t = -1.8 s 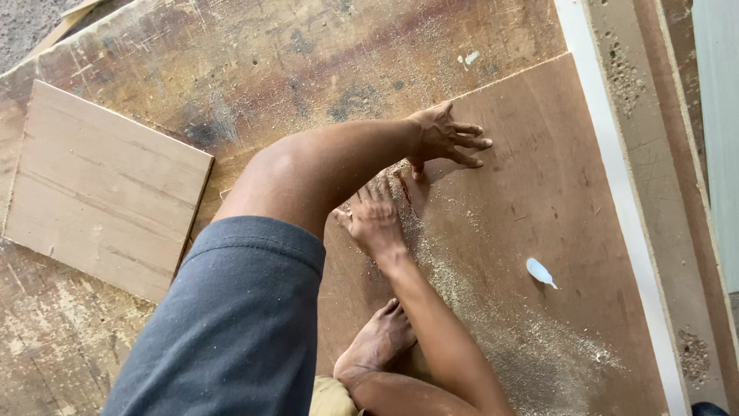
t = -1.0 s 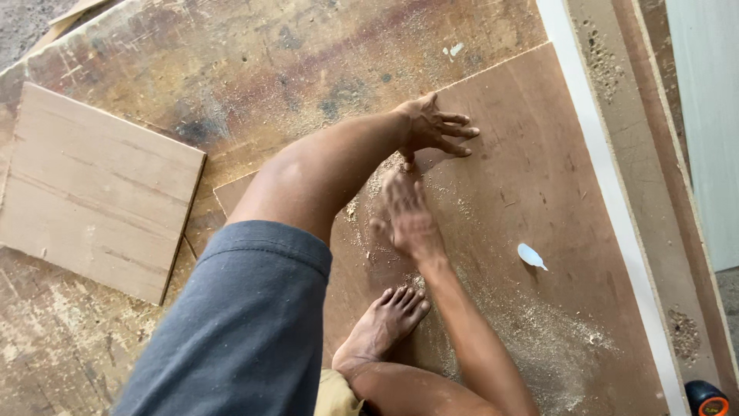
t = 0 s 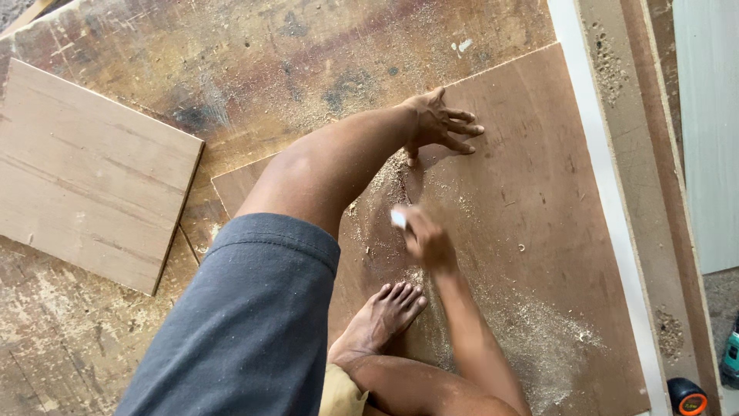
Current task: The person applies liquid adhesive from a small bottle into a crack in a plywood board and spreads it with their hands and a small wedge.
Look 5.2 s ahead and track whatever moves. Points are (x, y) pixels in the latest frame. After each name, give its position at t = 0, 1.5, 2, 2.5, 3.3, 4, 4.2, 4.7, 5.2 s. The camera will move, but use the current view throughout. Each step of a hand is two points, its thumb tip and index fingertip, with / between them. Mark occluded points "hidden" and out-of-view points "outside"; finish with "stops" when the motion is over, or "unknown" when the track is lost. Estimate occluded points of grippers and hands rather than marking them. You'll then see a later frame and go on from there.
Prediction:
small white glue bottle: (398, 218) (373, 181) (401, 206) (424, 202) (392, 143) (428, 152) (430, 137) (421, 149) (387, 126)
left hand: (405, 160)/(470, 157) (403, 162)/(464, 155) (403, 160)/(466, 157) (372, 148)/(363, 97) (328, 170)/(322, 133) (359, 70)/(343, 40) (358, 72)/(346, 40) (365, 66)/(351, 37) (349, 84)/(350, 35)
right hand: (401, 226)/(399, 215) (369, 190)/(377, 181) (390, 211)/(401, 204) (420, 205)/(430, 195) (390, 150)/(397, 137) (426, 160)/(435, 143) (428, 145)/(437, 131) (419, 155)/(429, 143) (386, 131)/(392, 119)

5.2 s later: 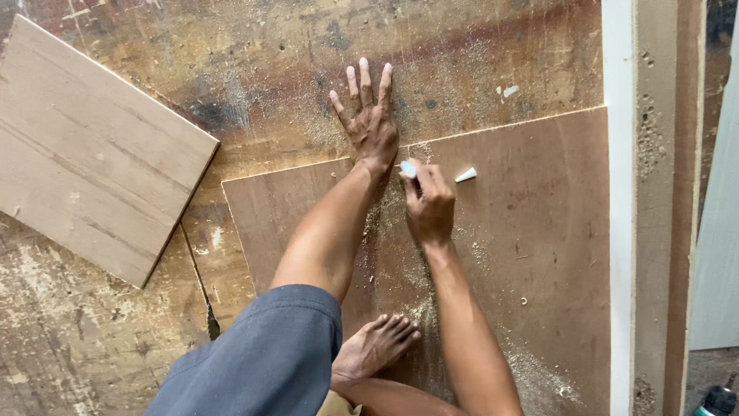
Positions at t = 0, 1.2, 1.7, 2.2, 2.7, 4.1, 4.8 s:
small white glue bottle: (408, 170) (426, 150) (423, 154) (446, 188) (419, 163) (435, 226) outside
left hand: (374, 112)/(385, 65) (370, 117)/(387, 66) (372, 119)/(388, 67) (374, 120)/(390, 71) (370, 121)/(392, 69) (405, 109)/(406, 81) (394, 117)/(404, 78)
right hand: (406, 173)/(413, 162) (424, 155)/(434, 144) (422, 159)/(428, 149) (443, 193)/(454, 185) (418, 168)/(425, 156) (439, 236)/(446, 227) outside

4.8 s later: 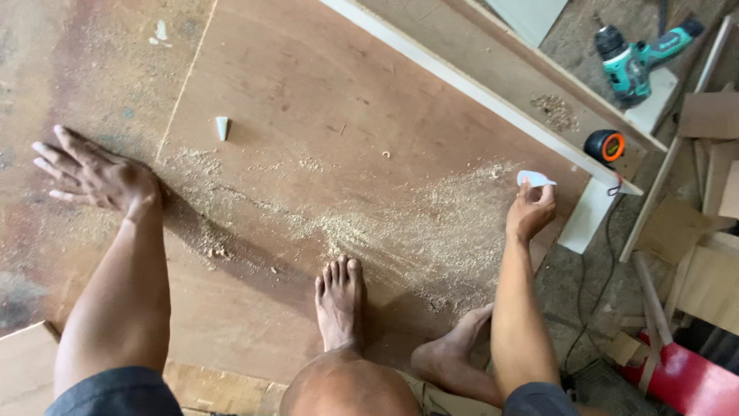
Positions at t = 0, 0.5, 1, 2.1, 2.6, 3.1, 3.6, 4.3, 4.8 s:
left hand: (91, 162)/(52, 128) (91, 149)/(62, 130) (96, 181)/(50, 131) (96, 178)/(48, 137) (102, 175)/(52, 133) (98, 173)/(47, 131) (101, 173)/(50, 129) (99, 167)/(50, 128) (101, 165)/(48, 127)
right hand: (527, 180)/(532, 183) (512, 239)/(532, 246) (462, 217)/(490, 209) (238, 217)/(262, 170) (182, 230)/(165, 186) (174, 228)/(153, 188) (173, 210)/(138, 173) (179, 222)/(159, 174) (172, 223)/(148, 182)

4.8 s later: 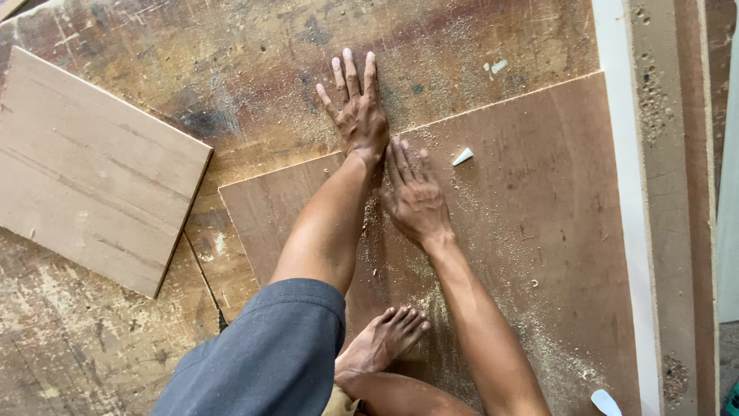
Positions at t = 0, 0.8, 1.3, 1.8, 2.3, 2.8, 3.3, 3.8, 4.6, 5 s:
right hand: (376, 191)/(389, 149) (379, 177)/(395, 137) (401, 178)/(433, 146) (373, 177)/(390, 137) (379, 206)/(405, 170) (380, 195)/(396, 154) (355, 267)/(356, 231) (381, 230)/(396, 193) (378, 191)/(389, 148) (382, 191)/(393, 151)

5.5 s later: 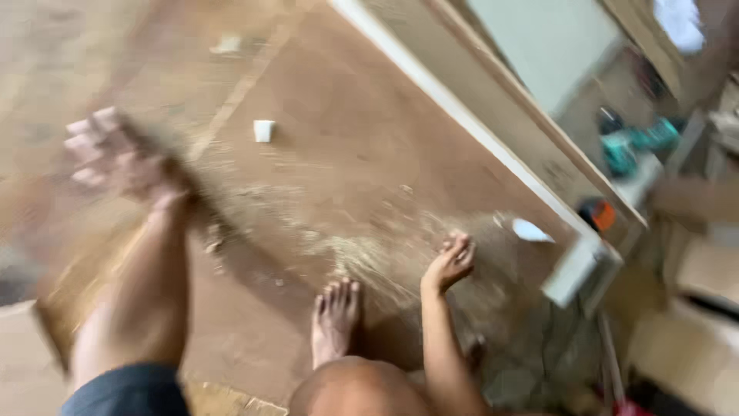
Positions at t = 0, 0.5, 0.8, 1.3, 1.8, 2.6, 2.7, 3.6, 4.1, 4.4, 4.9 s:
small white glue bottle: (530, 231) (529, 231) (374, 185) (232, 190) (230, 182) (236, 183) (239, 186) (250, 192) (260, 198) (267, 202) (268, 204)
left hand: (129, 160)/(100, 115) (159, 145)/(138, 114) (133, 168)/(96, 119) (138, 164)/(102, 117) stops
right hand: (461, 239)/(450, 237) (515, 223)/(518, 218) (370, 192)/(375, 177) (226, 195)/(233, 195) (222, 185)/(232, 184) (230, 185)/(241, 184) (233, 189)/(245, 188) (247, 193)/(257, 195) (258, 202)/(270, 203) (265, 205)/(276, 207) (265, 207)/(275, 207)

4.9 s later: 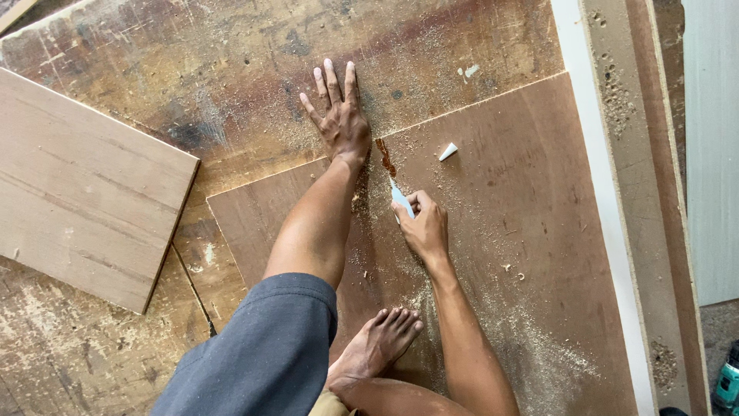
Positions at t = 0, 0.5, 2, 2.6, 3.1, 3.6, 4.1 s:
small white glue bottle: (402, 202) (404, 206) (505, 246) stops
left hand: (341, 110)/(348, 61) (338, 108)/(347, 60) (329, 116)/(341, 65) (328, 118)/(340, 66) (335, 109)/(344, 64) stops
right hand: (398, 204)/(406, 209) (401, 208)/(408, 213) (422, 285)/(469, 284) (363, 247)/(415, 231) (349, 284)/(341, 251) (336, 246)/(335, 209) (477, 258)/(497, 269)

